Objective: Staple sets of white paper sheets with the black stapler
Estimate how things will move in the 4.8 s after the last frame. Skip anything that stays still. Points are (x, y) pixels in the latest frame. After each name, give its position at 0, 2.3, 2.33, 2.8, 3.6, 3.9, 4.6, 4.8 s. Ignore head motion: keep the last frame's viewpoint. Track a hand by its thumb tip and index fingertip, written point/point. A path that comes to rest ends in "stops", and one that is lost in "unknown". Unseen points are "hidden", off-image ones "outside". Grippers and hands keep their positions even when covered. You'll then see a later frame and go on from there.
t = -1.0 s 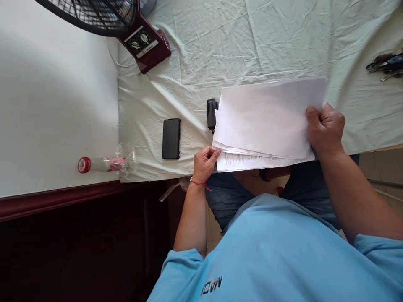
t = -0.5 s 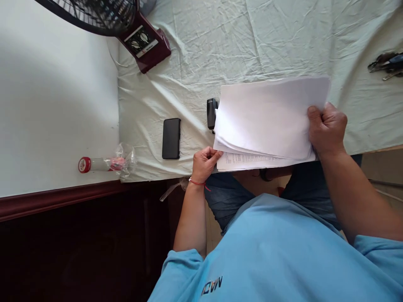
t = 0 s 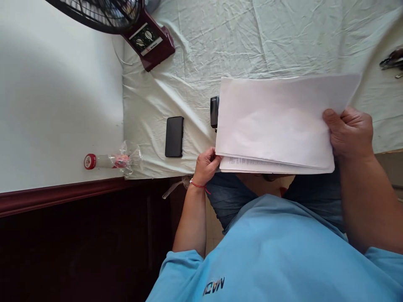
stack of white paper sheets: (280, 125) (267, 100) (267, 105) (263, 129) (264, 118) (257, 107) (273, 146) (275, 146)
left hand: (225, 155)/(223, 155) (200, 131)/(198, 121) (205, 132)/(202, 125) (213, 139)/(216, 131) (212, 139)/(212, 142) (208, 132)/(207, 125) (217, 133)/(216, 146) (218, 133)/(218, 144)
right hand: (324, 111)/(320, 111) (301, 107)/(309, 83) (300, 111)/(308, 89) (292, 122)/(291, 110) (286, 118)/(292, 106) (287, 107)/(288, 104) (301, 127)/(306, 137) (306, 125)/(304, 129)

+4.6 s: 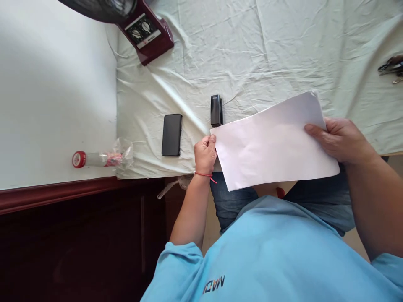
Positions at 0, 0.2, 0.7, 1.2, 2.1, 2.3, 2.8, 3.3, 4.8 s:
stack of white paper sheets: (274, 147) (275, 147) (275, 148) (274, 145) (276, 145) (277, 145) (288, 149) (257, 131) (257, 120)
left hand: (217, 132)/(216, 146) (218, 133)/(218, 144) (216, 130)/(215, 141) (212, 129)/(210, 127) (214, 132)/(223, 122) (213, 133)/(222, 121) (223, 149)/(217, 143) (213, 141)/(206, 156) (217, 147)/(211, 158)
right hand: (302, 129)/(306, 138) (306, 127)/(304, 131) (304, 130)/(302, 133) (306, 130)/(304, 132) (306, 129)/(303, 132) (304, 128)/(302, 131) (332, 126)/(327, 121) (293, 115)/(301, 122) (300, 106)/(316, 121)

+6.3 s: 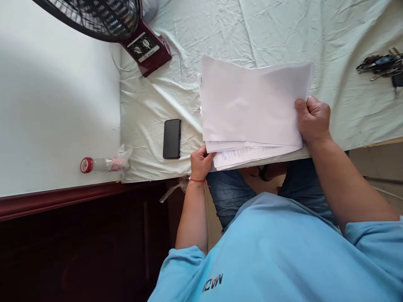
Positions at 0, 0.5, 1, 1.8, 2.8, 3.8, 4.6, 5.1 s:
stack of white paper sheets: (253, 109) (253, 116) (249, 126) (258, 115) (252, 118) (268, 143) (269, 145) (267, 139)
left hand: (218, 151)/(217, 150) (212, 147)/(213, 149) (193, 142)/(209, 143) (218, 138)/(208, 125) (207, 134)/(210, 131) (224, 138)/(224, 136) (219, 138)/(219, 138) (212, 131)/(206, 125)

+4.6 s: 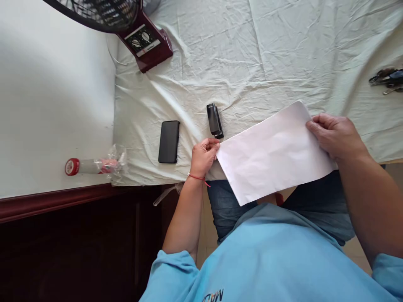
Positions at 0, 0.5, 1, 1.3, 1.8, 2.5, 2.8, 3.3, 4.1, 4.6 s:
stack of white paper sheets: (273, 155) (270, 147) (271, 147) (272, 147) (281, 156) (289, 145) (295, 131) (275, 94) (275, 77) (272, 81)
black stapler: (215, 121) (215, 121) (215, 119) (215, 119) (213, 118) (213, 119) (210, 91) (211, 86) (212, 79) (212, 79)
left hand: (220, 144)/(220, 143) (213, 136)/(206, 128) (205, 143)/(214, 127) (207, 142)/(214, 126) (222, 159)/(221, 155) (223, 132)/(207, 116) (217, 97)/(212, 84) (200, 81)/(212, 99) (216, 84)/(217, 96) (221, 86)/(216, 106)
right hand: (307, 126)/(305, 129) (306, 121)/(303, 124) (306, 122)/(304, 125) (308, 123)/(304, 125) (321, 123)/(324, 125) (317, 136)/(319, 134) (328, 114)/(330, 114) (306, 70)/(309, 72) (312, 63)/(315, 69) (309, 58)/(312, 62)

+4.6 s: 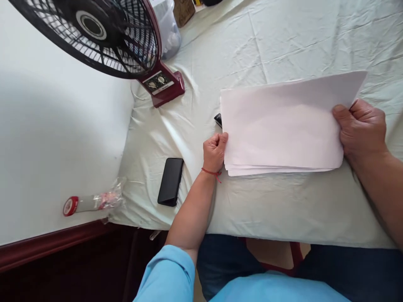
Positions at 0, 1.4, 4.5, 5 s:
stack of white paper sheets: (285, 128) (292, 110) hidden (274, 135)
right hand: (327, 106)/(332, 108) (353, 97)/(358, 117) unknown

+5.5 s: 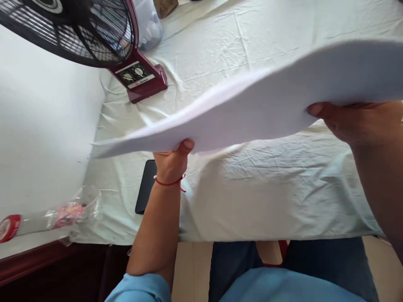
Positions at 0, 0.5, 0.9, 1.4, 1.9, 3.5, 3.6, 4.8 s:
stack of white paper sheets: (252, 113) (272, 115) (259, 114) (261, 123) (260, 157) (265, 158) (263, 163) (259, 176)
left hand: (190, 142)/(190, 134) (215, 145)/(212, 144) (204, 144)/(204, 135) (208, 138)/(211, 151) (209, 141)/(195, 120) (217, 147)/(215, 146) stops

